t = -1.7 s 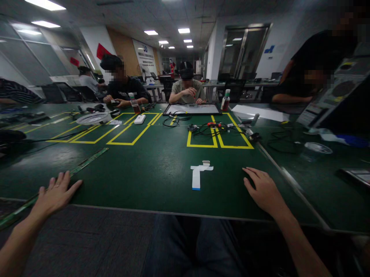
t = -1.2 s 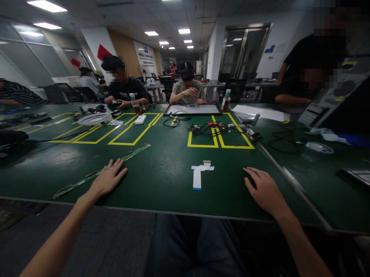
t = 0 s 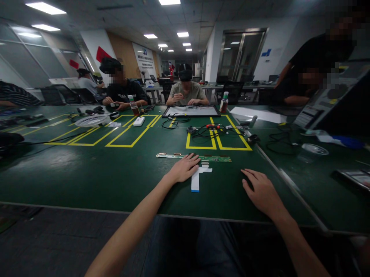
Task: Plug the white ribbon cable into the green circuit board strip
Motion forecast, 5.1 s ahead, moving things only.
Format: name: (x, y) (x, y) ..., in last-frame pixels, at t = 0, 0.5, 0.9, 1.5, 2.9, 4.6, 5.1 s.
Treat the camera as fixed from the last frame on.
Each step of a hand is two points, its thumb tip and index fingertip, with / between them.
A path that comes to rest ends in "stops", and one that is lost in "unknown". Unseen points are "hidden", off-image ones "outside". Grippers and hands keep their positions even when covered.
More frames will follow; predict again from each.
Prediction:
green circuit board strip: (194, 158) (193, 161) (193, 161) (193, 160) (192, 161) (140, 164) (74, 183)
white ribbon cable: (198, 175) (197, 177) (196, 178) (197, 178) (198, 178) (154, 172) (103, 176)
left hand: (200, 167)/(202, 159) (198, 170)/(201, 163) (198, 171)/(201, 163) (199, 172)/(202, 163) (197, 174)/(203, 169) (152, 171)/(157, 165) (99, 175)/(105, 170)
right hand: (245, 179)/(242, 170) (205, 186)/(204, 169) (203, 184)/(202, 170) (203, 184)/(202, 170) (206, 177)/(203, 167) (240, 178)/(235, 168) (240, 178)/(235, 168)

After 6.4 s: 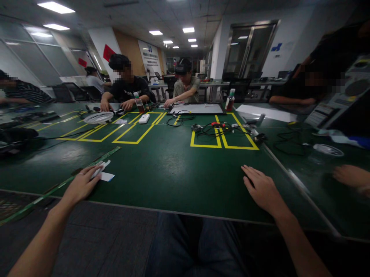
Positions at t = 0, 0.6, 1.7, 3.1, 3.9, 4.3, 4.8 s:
green circuit board strip: (69, 180) (69, 180) (69, 180) (84, 173) (192, 156) (204, 158) (201, 159)
white ribbon cable: (103, 172) (113, 173) (201, 176) stops
left hand: (100, 172)/(102, 166) (112, 175)/(115, 168) (198, 178)/(211, 171) (97, 177)/(96, 172) (191, 166)/(192, 157) (201, 166)/(202, 158) (199, 168)/(200, 159)
right hand: (245, 177)/(241, 168) (246, 177)/(241, 168) (246, 177)/(240, 167) (246, 177)/(240, 167) (245, 177)/(241, 167) (245, 177)/(241, 167) (221, 185)/(217, 171)

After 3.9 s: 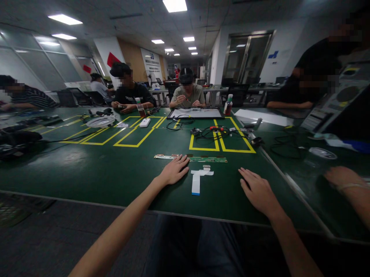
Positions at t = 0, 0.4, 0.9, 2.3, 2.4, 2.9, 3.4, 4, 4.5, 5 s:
green circuit board strip: (190, 158) (201, 161) (198, 162) stops
white ribbon cable: (198, 178) (198, 178) (198, 178) (201, 180) (201, 180) (201, 179) (202, 176) (203, 178) (207, 176) (199, 183)
left hand: (189, 169)/(190, 159) (198, 168)/(200, 161) (197, 170)/(198, 162) (204, 175)/(206, 164) (204, 175)/(207, 165) (203, 174)/(207, 165) (203, 175)/(206, 166) (204, 179)/(211, 172) (206, 181)/(208, 168) (205, 182)/(210, 173)
right hand: (242, 179)/(238, 170) (242, 179)/(238, 170) (218, 186)/(215, 173) (209, 185)/(207, 170) (209, 185)/(207, 169) (209, 184)/(208, 169) (208, 181)/(208, 167) (215, 171)/(216, 171) (220, 168)/(219, 167) (214, 176)/(212, 172)

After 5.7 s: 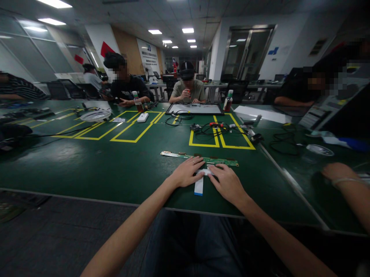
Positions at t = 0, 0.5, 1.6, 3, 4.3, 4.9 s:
green circuit board strip: (199, 158) (199, 158) (200, 158) (198, 158) (143, 158) (81, 172)
white ribbon cable: (201, 178) (201, 177) (202, 177) (203, 177) (155, 167) (108, 167)
left hand: (204, 174)/(206, 162) (204, 173)/(206, 163) (205, 171)/(207, 163) (204, 173)/(210, 169) (154, 166)/(158, 160) (106, 165)/(108, 161)
right hand: (210, 174)/(207, 167) (211, 174)/(207, 166) (210, 174)/(207, 165) (211, 174)/(208, 164) (231, 184)/(228, 172) (231, 184)/(228, 172)

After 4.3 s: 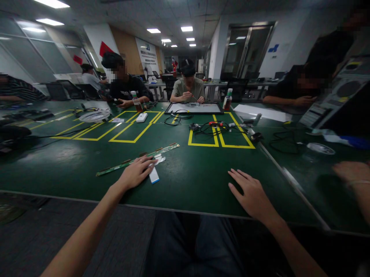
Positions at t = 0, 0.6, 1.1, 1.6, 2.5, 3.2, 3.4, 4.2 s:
green circuit board strip: (141, 158) (79, 173) (73, 176) (70, 176) (70, 176) (70, 176) (70, 176) hidden
white ribbon cable: (154, 168) (107, 168) (107, 167) (116, 170) (205, 169) (199, 172) stops
left hand: (153, 166)/(157, 161) (105, 166)/(107, 162) (103, 165)/(105, 159) (118, 172)/(120, 163) (203, 182)/(215, 171) (150, 158)/(151, 150) (109, 161)/(100, 155) unknown

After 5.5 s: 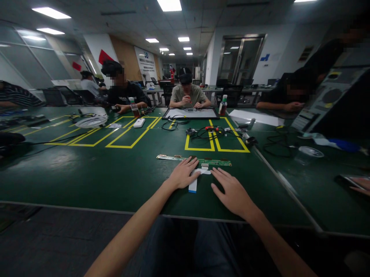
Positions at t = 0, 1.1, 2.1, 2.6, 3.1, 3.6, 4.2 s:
left hand: (200, 172)/(200, 161) (201, 174)/(203, 163) (202, 173)/(203, 163) (201, 173)/(203, 164) (201, 176)/(204, 165) (200, 176)/(206, 171) (200, 175)/(206, 170)
right hand: (214, 184)/(210, 170) (205, 177)/(202, 167) (204, 176)/(203, 167) (202, 175)/(203, 166) (205, 173)/(203, 165) (211, 171)/(205, 164) (225, 187)/(223, 174)

